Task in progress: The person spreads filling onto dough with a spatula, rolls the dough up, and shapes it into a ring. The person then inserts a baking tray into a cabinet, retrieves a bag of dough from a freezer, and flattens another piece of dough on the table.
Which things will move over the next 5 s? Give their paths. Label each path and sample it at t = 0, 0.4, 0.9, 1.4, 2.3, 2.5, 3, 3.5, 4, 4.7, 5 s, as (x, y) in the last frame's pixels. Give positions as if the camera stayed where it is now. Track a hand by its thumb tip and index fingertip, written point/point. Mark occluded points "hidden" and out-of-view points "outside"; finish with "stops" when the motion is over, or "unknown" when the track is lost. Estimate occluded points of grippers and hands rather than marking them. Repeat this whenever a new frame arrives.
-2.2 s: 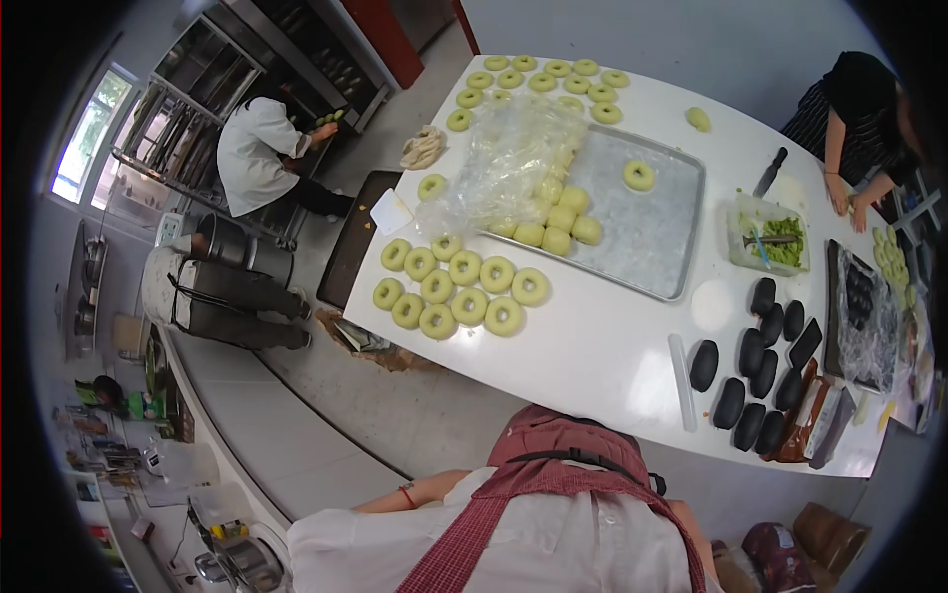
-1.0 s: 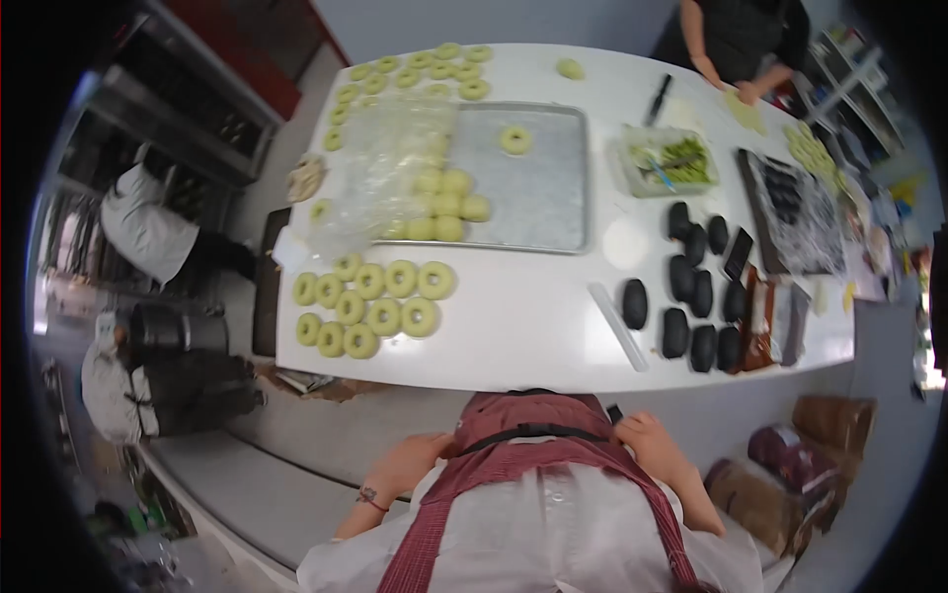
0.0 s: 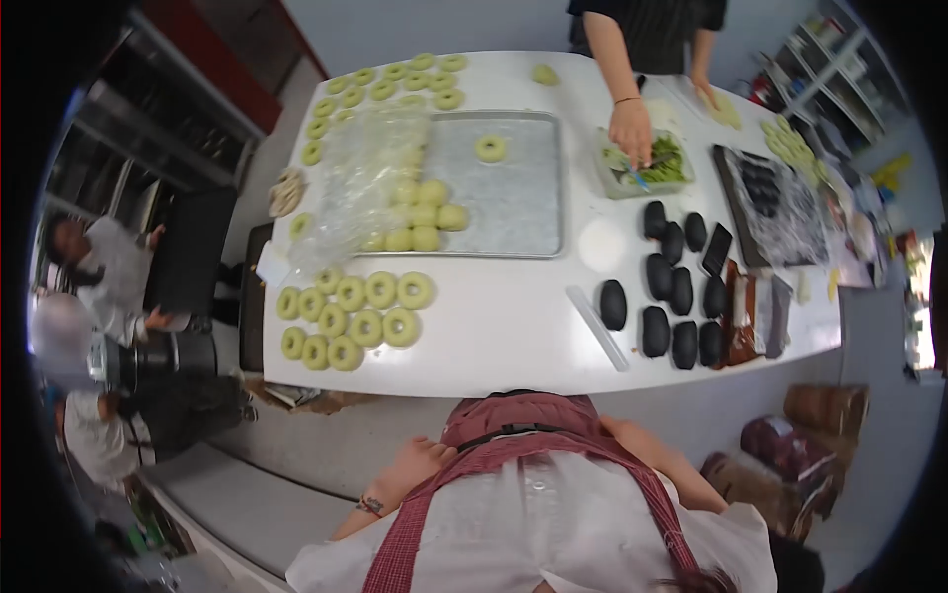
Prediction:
left hand: (445, 466)/(445, 461) (453, 433)/(447, 429) (573, 393)/(610, 410) (596, 445)/(606, 453) (415, 535)/(417, 526) (391, 549)/(382, 542) (302, 518)/(283, 506) (229, 486)/(234, 483) (114, 364)/(110, 349) (94, 250)/(91, 246) (91, 223)/(89, 219)
right hand: (592, 444)/(600, 433) (600, 429)/(603, 412) (569, 326)/(570, 318) (561, 340)/(560, 335) (410, 505)/(408, 501) (381, 536)/(380, 531) (310, 491)/(312, 487) (216, 446)/(216, 443) (164, 377)/(165, 374) (141, 238)/(147, 244) (137, 193)/(142, 198)

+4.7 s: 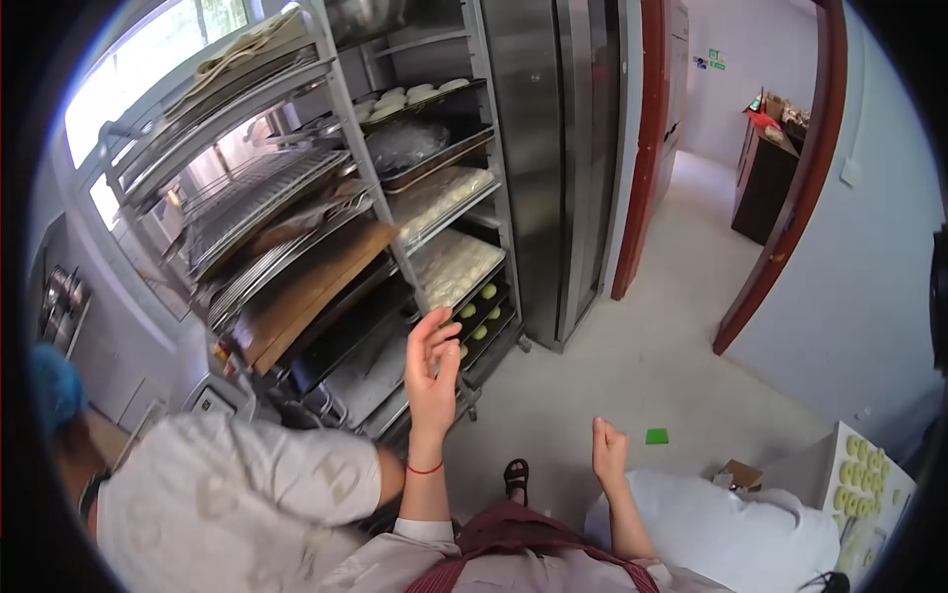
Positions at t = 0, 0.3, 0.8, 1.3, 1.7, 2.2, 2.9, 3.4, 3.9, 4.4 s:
dark baking tray of pale dough rings: (412, 102) (412, 102) (414, 93) (469, 80) (491, 65) (491, 65) (476, 75) (479, 91) (617, 129) (716, 219)
steel cabinet door with glass window: (590, 163) (590, 163) (590, 163) (603, 78) (644, 113) (676, 137) (667, 134) stops
left hand: (454, 339)/(440, 305) (435, 214)/(430, 197) (443, 106)/(435, 95) (489, 103)/(486, 97) (500, 105)/(488, 92) (516, 97)/(502, 80) (416, 154)/(397, 148) (401, 154)/(403, 149) (474, 166)/(488, 151) (649, 218)/(649, 213)
right hand: (595, 416)/(600, 438) (593, 287)/(596, 308) (585, 135)/(581, 121) (576, 126)/(584, 127) (660, 131)/(665, 124) (746, 144)/(754, 145) (493, 82)/(484, 96) (524, 101)/(521, 101) (718, 174)/(707, 170) (783, 282)/(778, 278)

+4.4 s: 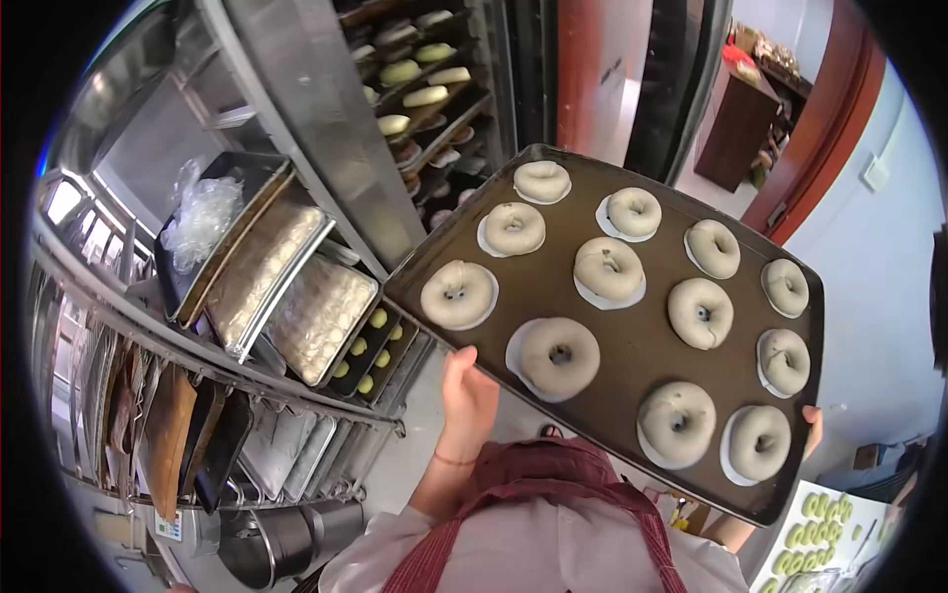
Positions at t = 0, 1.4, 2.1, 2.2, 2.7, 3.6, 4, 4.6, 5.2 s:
dark baking tray of pale dough rings: (622, 319) (512, 189) (454, 227) (454, 227) (454, 227) hidden hidden hidden hidden
steel cabinet door with glass window: (615, 77) (615, 77) (645, 89) (644, 74) (604, 79) (345, 338) hidden hidden hidden
left hand: (469, 349)/(479, 326) (512, 293)/(520, 293) (459, 190)/(476, 192) (458, 188)/(479, 195) (553, 419)/(552, 431) (513, 550)/(518, 540) (509, 572)/(516, 561) (513, 577)/(521, 566) outside
right hand: (740, 385)/(735, 370) (567, 226)/(566, 218) (756, 102)/(735, 95) (752, 101)/(738, 97) (675, 171)/(679, 167) (353, 348)/(355, 338) (435, 506)/(436, 499) outside outside

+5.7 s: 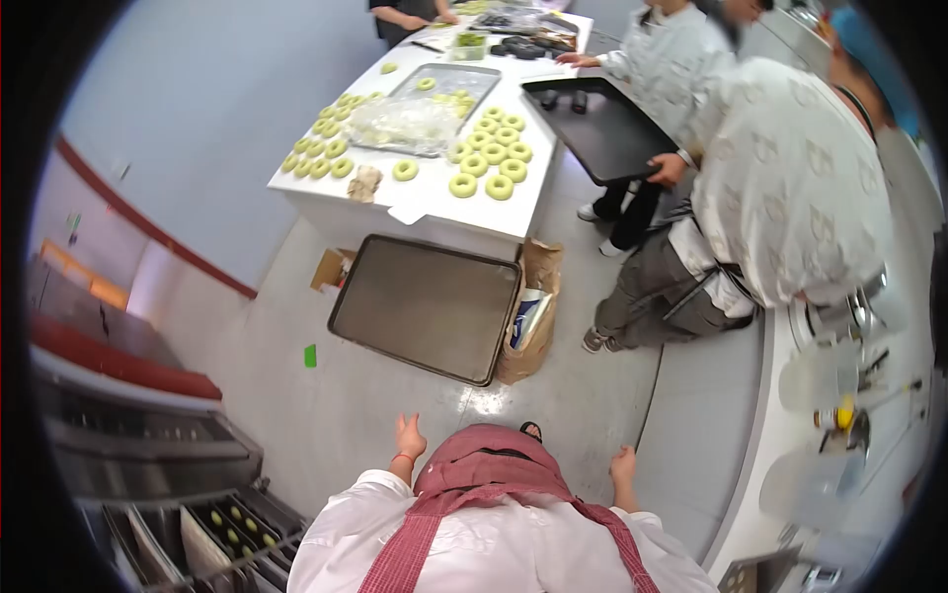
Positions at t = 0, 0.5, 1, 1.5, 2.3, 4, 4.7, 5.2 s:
stainless steel freezer door: hidden hidden hidden hidden hidden (88, 288) (93, 307) (74, 309)
left hand: (415, 436)/(416, 412) (399, 470)/(390, 450) (359, 486)/(347, 478) (348, 458)/(338, 456) (333, 472)/(333, 480) (188, 349)/(191, 350) (183, 321)/(181, 331) (157, 307)/(157, 317)
right hand: (616, 457)/(618, 451) (581, 411)/(586, 408) (529, 439)/(540, 419) (485, 364)/(492, 336) (346, 285)/(336, 265) (194, 277)/(197, 277) (129, 327)/(130, 329) (114, 308)/(113, 314)

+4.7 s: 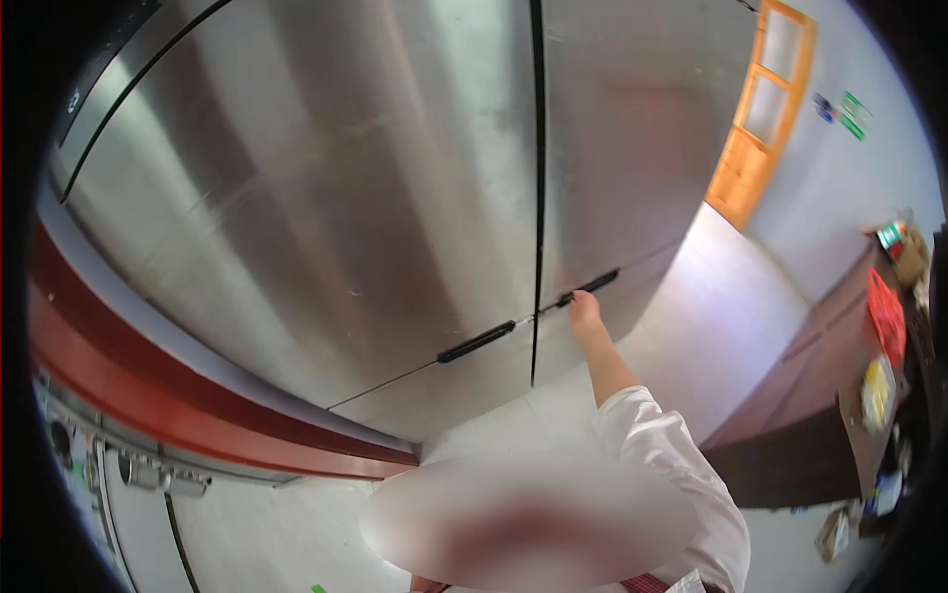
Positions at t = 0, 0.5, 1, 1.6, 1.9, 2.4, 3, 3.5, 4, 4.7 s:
stainless steel freezer door: (637, 148) (624, 63) (793, 77) (787, 75) (782, 69) (790, 58) (760, 45) (768, 34) (752, 6) outside
plastic-wrapped tray of dough: hidden (537, 19) (537, 19) (537, 19) (537, 19) (534, 21) (547, 13) (559, 39) (560, 58) (595, 79)
left hand: (435, 510)/(421, 495) (433, 504)/(417, 489) (506, 500)/(498, 481) (576, 241)/(565, 229) (553, 53)/(543, 61) (530, 41)/(531, 47) (579, 44)/(571, 46) (597, 54)/(592, 58) (486, 130)/(494, 126) (507, 147)/(502, 154)
right hand: (573, 290)/(572, 291) (620, 245)/(605, 242) (845, 178)/(870, 178) (871, 185)/(890, 189) (870, 173)/(890, 173) (852, 158)/(877, 147) (844, 141)/(870, 131) (785, 63)/(793, 44) (722, 14)/(721, 5) (685, 21)/(680, 13)

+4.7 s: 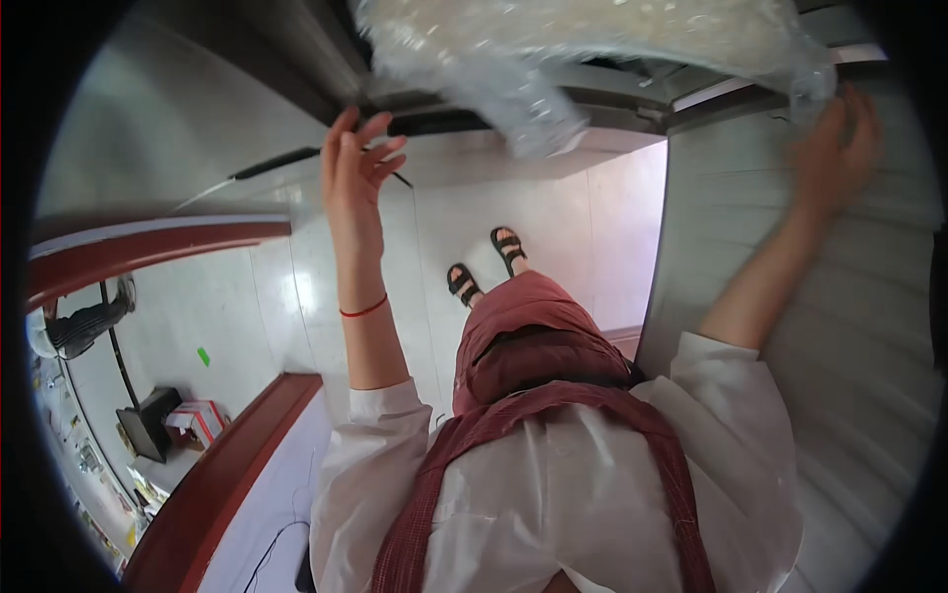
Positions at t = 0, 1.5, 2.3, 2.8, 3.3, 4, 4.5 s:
plastic-wrapped tray of dough: (592, 22) (592, 22) outside outside (567, 23) (531, 39) (519, 124)
left hand: (343, 135)/(356, 110) (393, 212)/(400, 205) outside (350, 7)/outside (325, 98)/(369, 71) outside (331, 155)/(359, 158)
right hand: (835, 97)/(845, 83) (829, 101)/(841, 82) outside (755, 52)/(733, 59) (753, 133)/(725, 124) (701, 140)/(673, 136) (652, 243)/(638, 237)

